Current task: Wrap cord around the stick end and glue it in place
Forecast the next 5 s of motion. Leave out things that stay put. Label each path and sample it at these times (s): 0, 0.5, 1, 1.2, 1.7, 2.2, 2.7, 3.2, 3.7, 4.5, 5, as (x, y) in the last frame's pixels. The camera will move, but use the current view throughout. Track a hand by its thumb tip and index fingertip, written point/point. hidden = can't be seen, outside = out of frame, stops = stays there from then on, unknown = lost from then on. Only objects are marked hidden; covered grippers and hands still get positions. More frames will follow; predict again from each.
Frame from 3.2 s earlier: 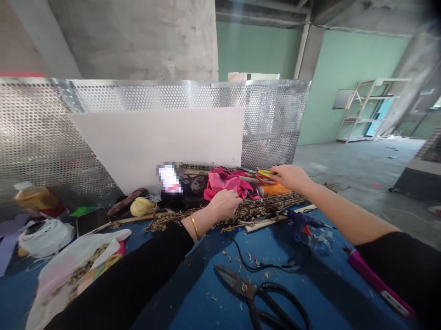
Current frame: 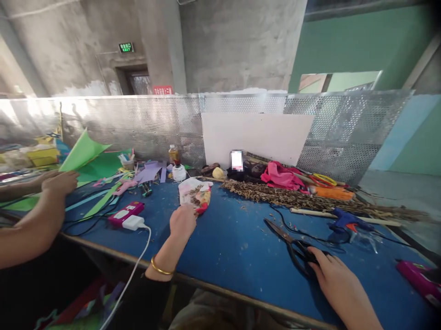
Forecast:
large black scissors: (293, 244) (312, 254) (339, 269) stops
white and pink cloth holding dried seed pods: (195, 195) (214, 220) (239, 233) (236, 233) (236, 232) (240, 236) (236, 232) (239, 222) stops
left hand: (196, 214)/(193, 216) (257, 245)/(260, 238) (223, 210)/(234, 207) (227, 216)/(236, 216) (238, 197)/(236, 199) (235, 193)/(232, 194) (221, 199)/(220, 200) (220, 223)/(219, 228) (204, 226)/(210, 227) (225, 248)/(220, 239) (216, 231)/(215, 234)

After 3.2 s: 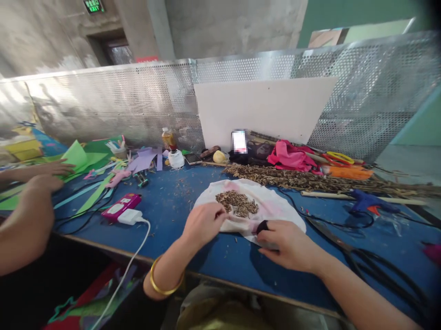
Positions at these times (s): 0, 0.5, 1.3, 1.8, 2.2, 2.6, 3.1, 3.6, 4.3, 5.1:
white and pink cloth holding dried seed pods: (245, 209) (241, 210) (238, 215) (239, 214) (240, 215) (241, 214) (242, 215) (242, 212) (243, 206) (245, 228)
left hand: (224, 214)/(223, 218) (207, 216)/(213, 216) (231, 240)/(225, 230) (220, 222)/(219, 225) (220, 223)/(215, 228) (218, 222)/(209, 229) (219, 221)/(209, 228) (208, 213)/(202, 227) (242, 229)/(242, 225) (207, 194)/(209, 201)
right hand: (263, 244)/(260, 242) (278, 236)/(275, 238) (281, 237)/(282, 234) (283, 244)/(282, 241) (285, 244)/(282, 240) (282, 244)/(281, 241) (282, 239)/(282, 236) (280, 230)/(281, 229) (283, 215)/(284, 215) (277, 210)/(274, 212)

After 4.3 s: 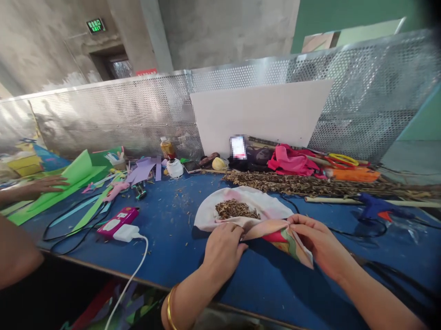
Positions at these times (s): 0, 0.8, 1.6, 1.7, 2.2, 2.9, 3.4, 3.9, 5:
white and pink cloth holding dried seed pods: (245, 217) (248, 241) (248, 240) (249, 240) (248, 241) (249, 237) (250, 234) (250, 233) (248, 231)
left hand: (245, 242)/(244, 237) (206, 205)/(209, 213) (231, 189)/(232, 189) (231, 190)/(232, 190) (231, 189)/(230, 190) (230, 193)/(231, 189) (224, 185)/(230, 182) (237, 193)/(244, 195) (216, 252)/(221, 252)
right hand: (288, 227)/(289, 226) (281, 220)/(279, 223) (281, 203)/(281, 205) (279, 204)/(282, 205) (287, 204)/(284, 205) (280, 202)/(279, 204) (280, 198)/(276, 197) (261, 205)/(257, 199) (306, 265)/(286, 255)

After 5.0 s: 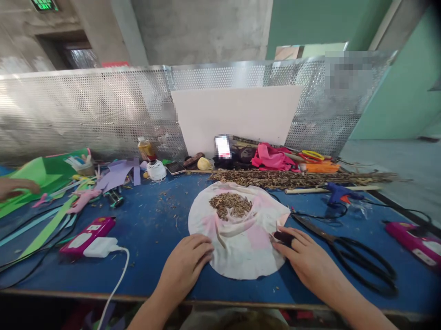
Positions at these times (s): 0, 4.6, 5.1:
white and pink cloth holding dried seed pods: (238, 227) (236, 217) (236, 217)
long dried plant stalk with seed pods: (289, 179) (275, 174) (266, 144)
right hand: (291, 251)/(273, 245) (310, 171)/(309, 166) (310, 152)/(310, 146)

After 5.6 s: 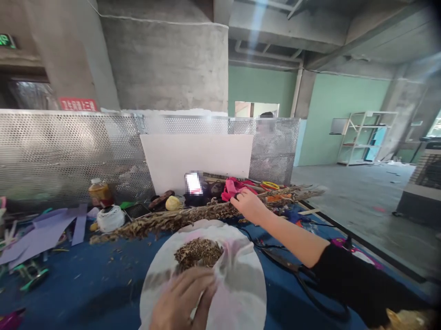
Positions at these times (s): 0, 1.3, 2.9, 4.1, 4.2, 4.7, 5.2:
large black scissors: (296, 270) (296, 270) (296, 270) (297, 272) (298, 269) (303, 268) (310, 252)
long dried plant stalk with seed pods: (207, 213) (198, 223) (187, 224) (177, 238) (179, 236) (182, 237) (186, 235)
right hand: (237, 204)/(233, 203) (281, 199)/(282, 194) unknown

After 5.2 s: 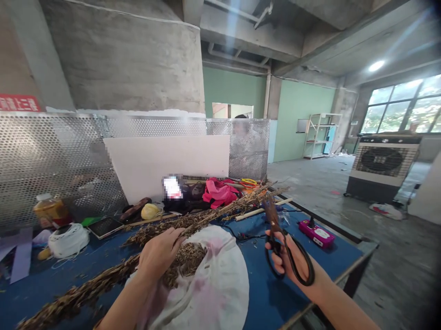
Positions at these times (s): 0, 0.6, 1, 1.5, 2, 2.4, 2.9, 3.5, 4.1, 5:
large black scissors: (280, 237) (258, 220) (257, 220) (259, 214) (257, 217) (253, 218) (251, 217) (251, 214) (257, 215) (266, 262)
long dried plant stalk with seed pods: (165, 244) (167, 245) (167, 246) (170, 245) (169, 247) (165, 243) (163, 244) (159, 244) stops
left hand: (182, 236)/(185, 231) (183, 236)/(186, 232) (185, 238)/(188, 232) (189, 240)/(191, 232) (186, 238)/(188, 232) (181, 236)/(184, 231) (179, 237)/(182, 231) (175, 236)/(179, 230) stops
right hand: (284, 235)/(269, 233) (266, 215)/(249, 222) (265, 216)/(248, 222) (264, 208)/(251, 215) (257, 208)/(249, 217) (254, 207)/(246, 218) (256, 206)/(245, 217) (252, 204)/(244, 215) (260, 207)/(249, 216) (279, 278)/(268, 253)

